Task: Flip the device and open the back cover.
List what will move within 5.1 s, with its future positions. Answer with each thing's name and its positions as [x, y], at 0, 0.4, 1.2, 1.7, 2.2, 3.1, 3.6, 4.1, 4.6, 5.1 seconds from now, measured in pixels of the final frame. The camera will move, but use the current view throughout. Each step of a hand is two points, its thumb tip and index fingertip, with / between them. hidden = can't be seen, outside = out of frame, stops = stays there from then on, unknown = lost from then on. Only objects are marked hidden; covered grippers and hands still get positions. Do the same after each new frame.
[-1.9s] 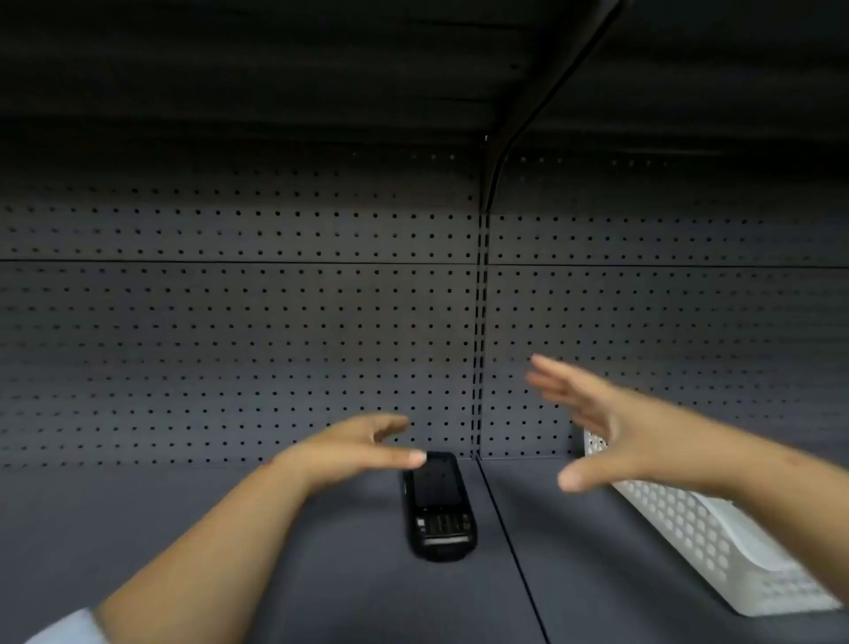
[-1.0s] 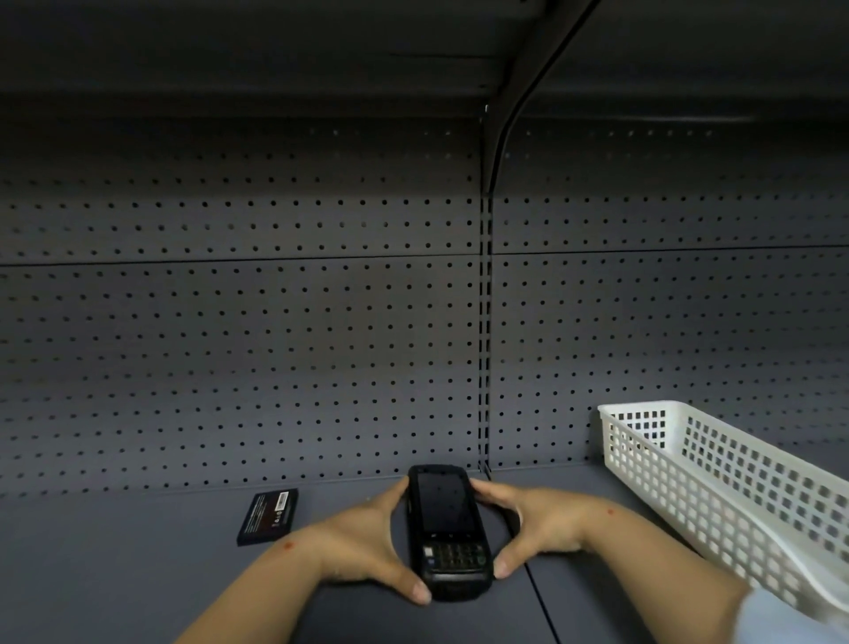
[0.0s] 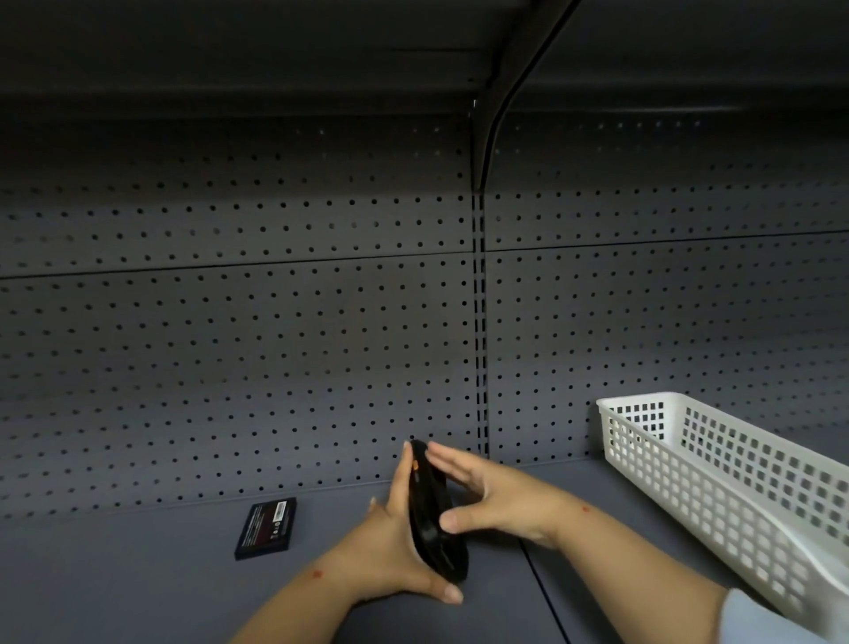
black back cover: hidden [426, 523] [430, 513] stops
left hand: [465, 594]/[403, 435] [439, 595]/[402, 458] [438, 573]/[410, 460] [434, 569]/[414, 461] [436, 568]/[408, 465] stops
right hand: [436, 528]/[428, 443] [432, 547]/[421, 459] [448, 480]/[439, 463] [452, 470]/[437, 462] [459, 472]/[437, 469] [455, 472]/[438, 469] [461, 474]/[442, 471] [445, 470]/[439, 463] [446, 464]/[443, 465] [446, 462]/[444, 465]

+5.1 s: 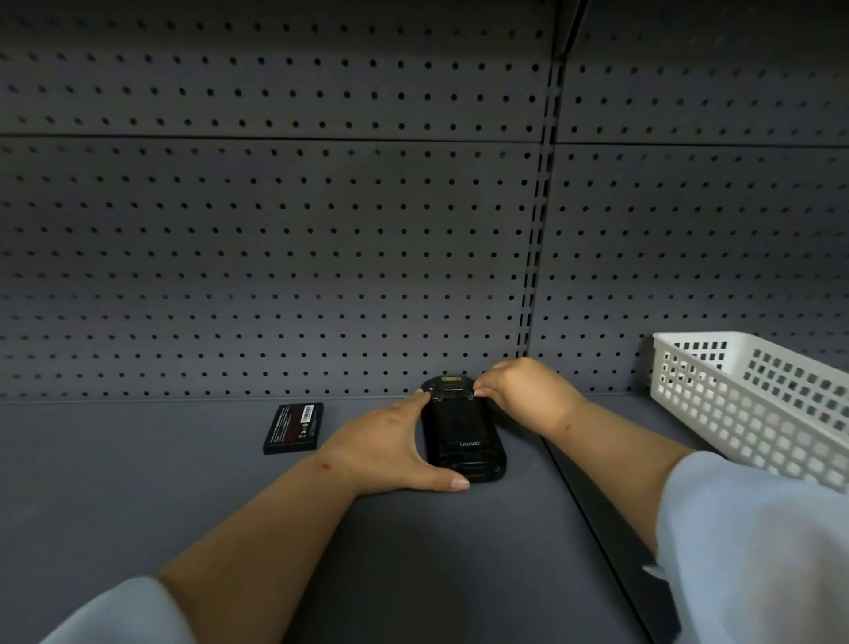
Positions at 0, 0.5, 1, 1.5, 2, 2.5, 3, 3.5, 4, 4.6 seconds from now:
black back cover: [462, 425] [464, 425] [463, 425] [462, 425] [462, 425] [462, 425] [463, 425] [462, 424] [461, 408] [563, 442]
left hand: [465, 482]/[437, 383] [452, 417]/[435, 387] [431, 391]/[432, 381] [431, 391]/[424, 393] [430, 387]/[426, 391] [435, 382]/[428, 387] [463, 488]/[426, 385] [463, 492]/[433, 381] [462, 486]/[442, 383] [460, 485]/[433, 382]
right hand: [481, 382]/[477, 386] [480, 390]/[472, 383] [480, 392]/[471, 383] [479, 393]/[469, 383] [479, 391]/[469, 383] [477, 388]/[469, 382] [456, 389]/[453, 399] [455, 374]/[459, 390] [439, 382]/[444, 367] [546, 420]/[544, 408]

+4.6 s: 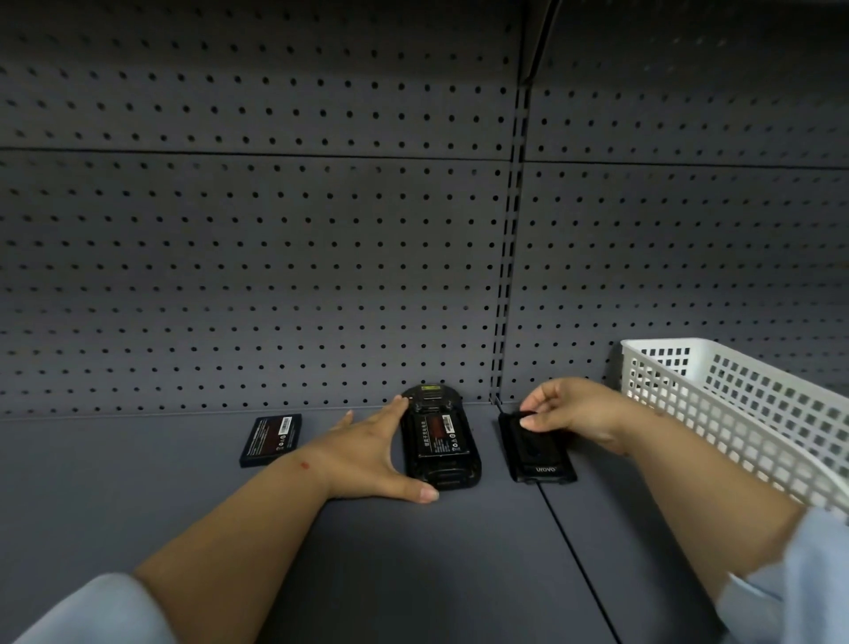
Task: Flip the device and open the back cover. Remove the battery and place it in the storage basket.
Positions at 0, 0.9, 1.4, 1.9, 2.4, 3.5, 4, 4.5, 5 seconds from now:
black handheld scanner: [440, 437] [439, 437] [439, 437] [439, 436] [435, 446] [443, 440] [480, 406] stops
black labeled battery: [439, 434] [440, 435] [436, 429] [435, 407] [429, 410] [478, 367] [602, 331] [742, 354] [733, 406]
left hand: [437, 492]/[411, 391] [437, 495]/[411, 390] [439, 498]/[410, 392] [437, 491]/[412, 389] [438, 492]/[411, 390] [449, 460]/[445, 389] [591, 445]/[548, 357] [699, 450]/[646, 356] [722, 455]/[681, 367]
right hand: [521, 427]/[519, 415] [444, 450]/[434, 408] [444, 430]/[434, 406] [443, 386]/[437, 385] [400, 417]/[438, 386] [464, 374]/[492, 360] [609, 336]/[632, 310] [772, 360]/[789, 357] [761, 408]/[782, 415]

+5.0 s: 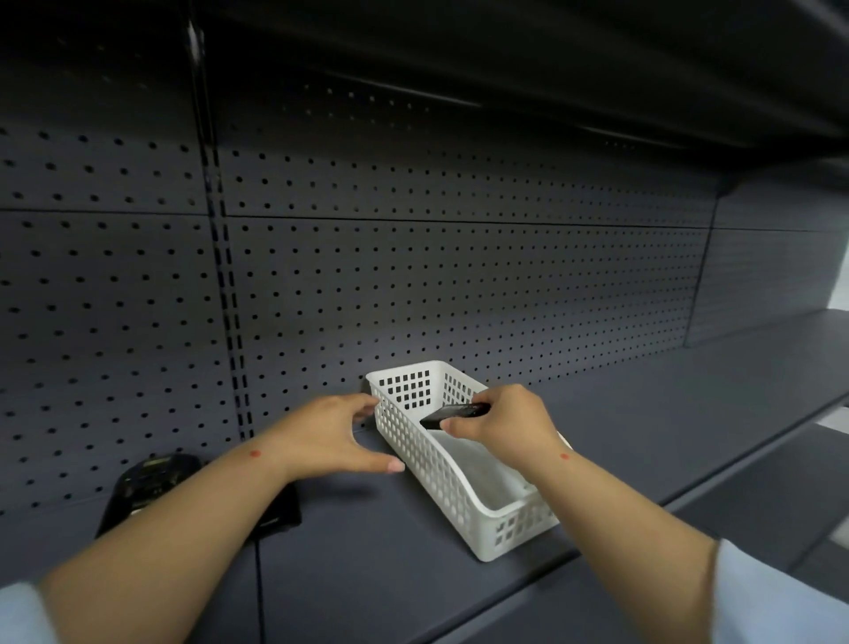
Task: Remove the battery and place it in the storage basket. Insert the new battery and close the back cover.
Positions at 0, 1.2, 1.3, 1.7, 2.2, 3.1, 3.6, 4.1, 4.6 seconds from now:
black handheld scanner: [149, 489] [149, 489] [149, 489] [149, 489] [149, 489] [119, 530] stops
black labeled battery: [455, 416] [469, 463] stops
left hand: [404, 471]/[392, 394] [382, 479]/[369, 397] [374, 481]/[362, 396] [321, 478]/[307, 394] [174, 542]/[171, 432] [105, 608]/[114, 485] outside/[24, 497] outside outside
right hand: [441, 420]/[463, 421] [436, 440]/[464, 426] [430, 424]/[458, 397] [369, 392]/[406, 339] [224, 464]/[268, 382] [120, 603]/[160, 490] [125, 593]/[167, 476] [121, 591]/[155, 483] [123, 590]/[149, 488]

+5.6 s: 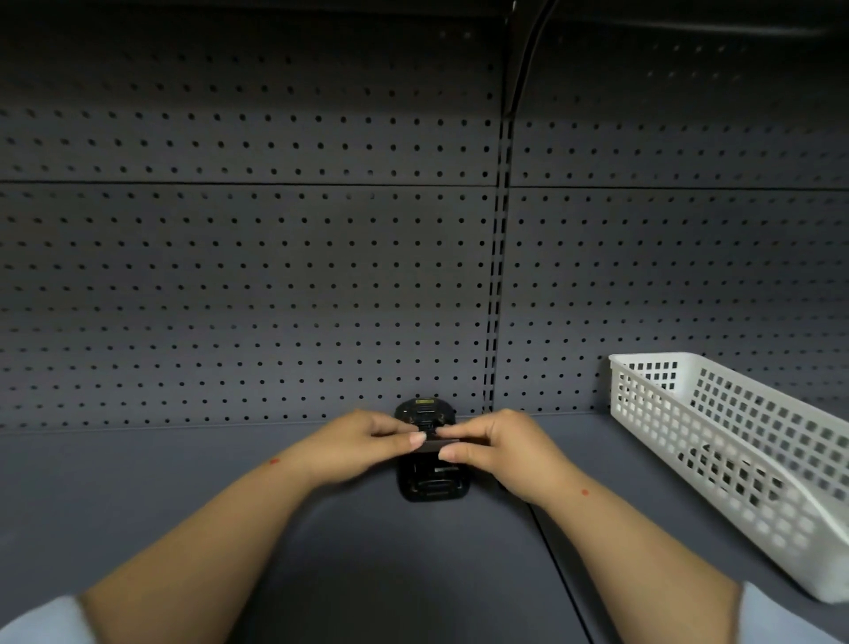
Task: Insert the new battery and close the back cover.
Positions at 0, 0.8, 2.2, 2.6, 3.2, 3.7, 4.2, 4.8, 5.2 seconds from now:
black back cover: hidden hidden [523, 463] [521, 462] [456, 405] [430, 428] [431, 437] [432, 441] [430, 447]
left hand: [423, 436]/[429, 432] [418, 455]/[429, 436] [422, 495]/[420, 457] [423, 495]/[417, 451] [428, 498]/[412, 411] [431, 502]/[404, 400] [430, 500]/[402, 398] [431, 499]/[421, 409] [429, 496]/[425, 429]
right hand: [437, 451]/[431, 425] [435, 457]/[432, 425] [495, 450]/[495, 417] [493, 463]/[492, 419] [458, 380]/[461, 372] [430, 396]/[433, 387] [429, 404]/[433, 395] [428, 418]/[433, 411] [427, 423]/[438, 410]

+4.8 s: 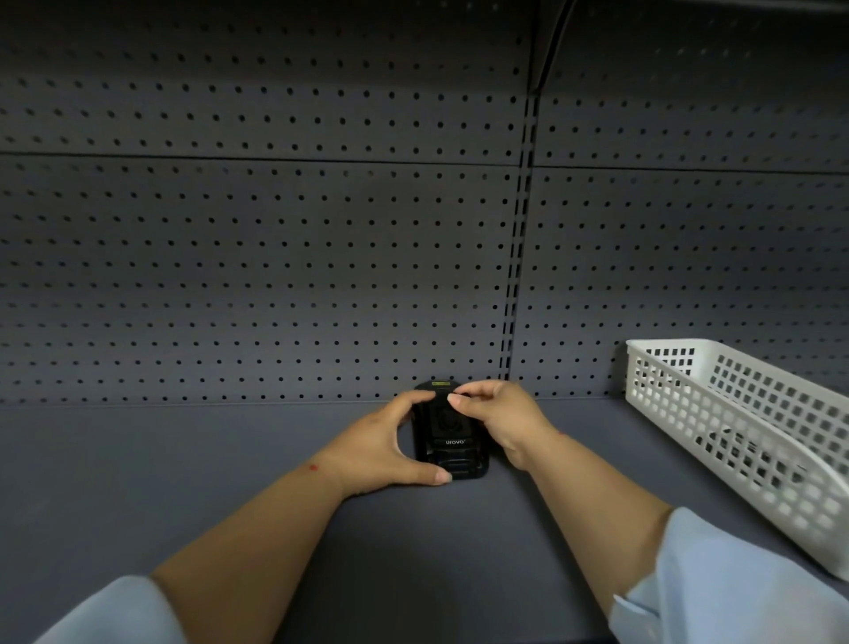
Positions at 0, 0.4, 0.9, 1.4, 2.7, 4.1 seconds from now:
left hand: [452, 476]/[440, 390] [448, 474]/[443, 409] [447, 472]/[444, 408] [449, 473]/[443, 408] [441, 481]/[439, 392] [441, 478]/[433, 397]
right hand: [446, 399]/[449, 393] [445, 404]/[455, 391] [452, 391]/[454, 387] [448, 389]/[461, 392] [459, 385]/[467, 403] [457, 383]/[468, 401]

